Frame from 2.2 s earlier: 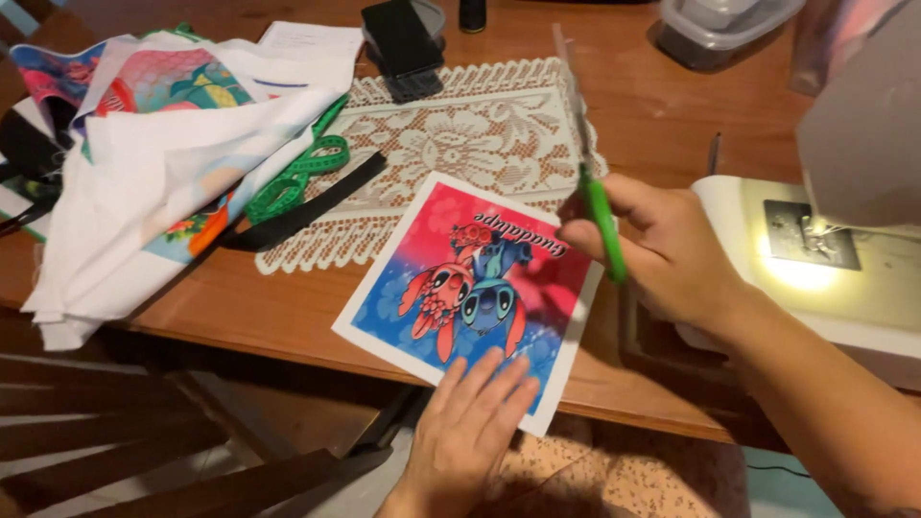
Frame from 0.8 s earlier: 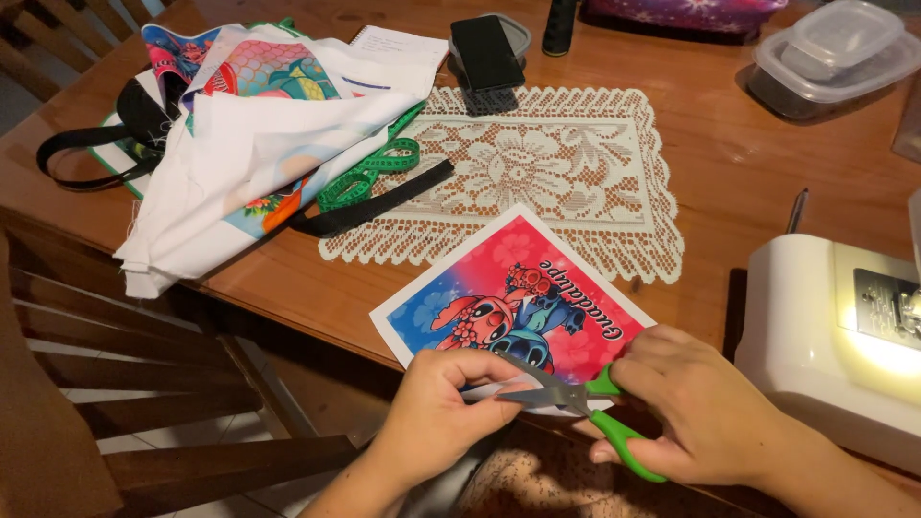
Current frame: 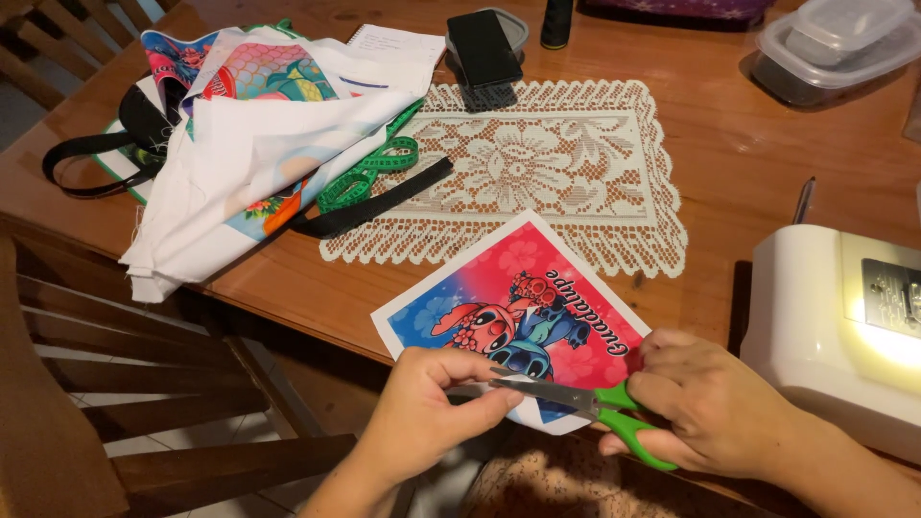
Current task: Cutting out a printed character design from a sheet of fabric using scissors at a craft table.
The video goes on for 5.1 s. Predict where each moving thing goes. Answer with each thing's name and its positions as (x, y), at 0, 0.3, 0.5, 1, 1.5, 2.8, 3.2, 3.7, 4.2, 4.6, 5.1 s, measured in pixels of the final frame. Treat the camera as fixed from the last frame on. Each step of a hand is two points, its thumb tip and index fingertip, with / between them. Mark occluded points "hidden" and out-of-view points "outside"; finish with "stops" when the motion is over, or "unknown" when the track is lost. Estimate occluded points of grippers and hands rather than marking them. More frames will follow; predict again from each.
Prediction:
green-handled scissors: (581, 401) (580, 405) (581, 403) (582, 407) (587, 408) (591, 313) (602, 315) (574, 386) (568, 394) (571, 398) (581, 396)
pink and blue Stitch-print fabric square: (521, 319) (523, 325) (524, 331) (525, 344) (524, 351) (550, 288) (552, 283) (536, 301) (535, 314) (535, 320) (531, 327)
left hand: (517, 397)/(512, 397) (521, 401)/(518, 400) (523, 402)/(515, 404) (526, 409)/(511, 411) (534, 416)/(515, 426) (550, 451)/(550, 342) (529, 417)/(542, 400) (519, 390)/(527, 377) (533, 401)/(534, 392) (535, 408)/(542, 387) (518, 397)/(510, 395)
right hand: (605, 450)/(648, 414) (602, 457)/(651, 420) (604, 455)/(654, 416) (613, 451)/(658, 417) (629, 438)/(657, 417) (596, 365)/(618, 318) (598, 372)/(616, 315) (596, 436)/(640, 392) (591, 443)/(634, 399) (593, 449)/(646, 409) (602, 443)/(660, 410)

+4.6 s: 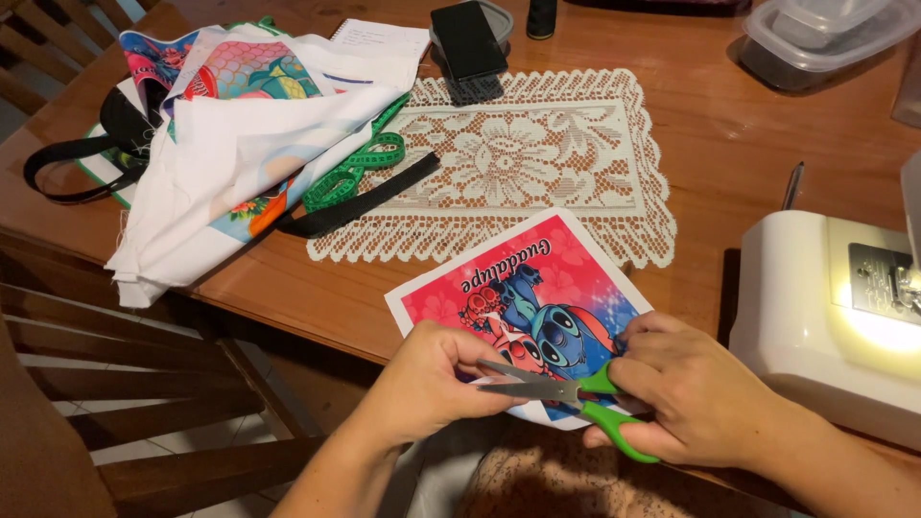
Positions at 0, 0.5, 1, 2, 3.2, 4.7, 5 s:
green-handled scissors: (564, 391) (574, 389) (574, 391) (578, 392) (572, 329) (567, 376) (573, 379)
pink and blue Stitch-print fabric square: (525, 314) (522, 321) (522, 332) (524, 336) (545, 269) (531, 307) (532, 310)
left hand: (527, 402)/(535, 380) (510, 392)/(503, 389) (519, 394)/(511, 390) (530, 406)/(521, 403) (500, 436)/(520, 338) (530, 386)/(541, 373) (527, 388)/(532, 379)
right hand: (586, 442)/(639, 400) (595, 436)/(653, 401) (596, 442)/(650, 405) (624, 425)/(654, 400) (573, 379)/(600, 309) (585, 431)/(630, 385) (594, 430)/(642, 393)

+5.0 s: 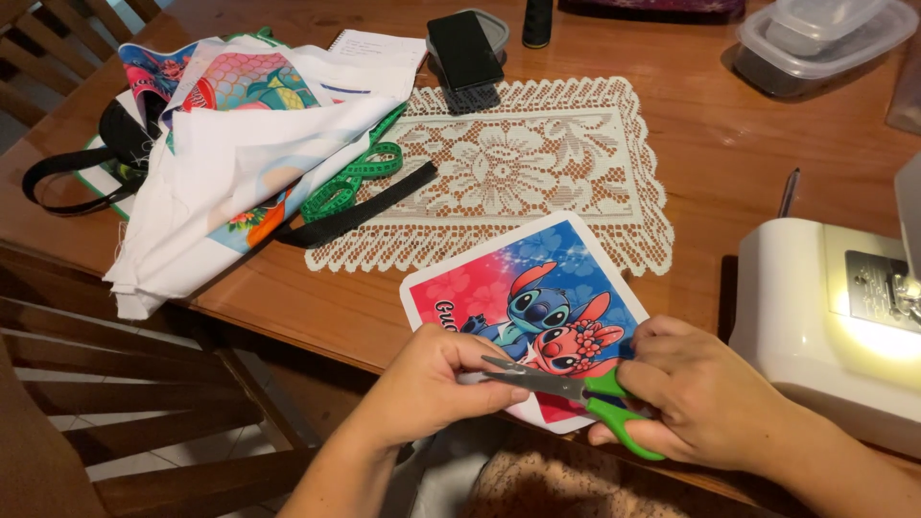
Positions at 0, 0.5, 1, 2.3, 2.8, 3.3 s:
green-handled scissors: (571, 388) (577, 390) (579, 396) outside outside (719, 506)
pink and blue Stitch-print fabric square: (530, 319) (521, 333) (519, 342) (359, 487) (371, 226) (596, 292)
left hand: (525, 397)/(529, 389) (512, 388)/(508, 382) (513, 396)/(506, 394) (320, 431)/(336, 431) (603, 178)/(637, 141) (660, 472)/(675, 340)
right hand: (593, 440)/(640, 402) (597, 440)/(651, 404) (617, 432)/(651, 403) outside outside outside

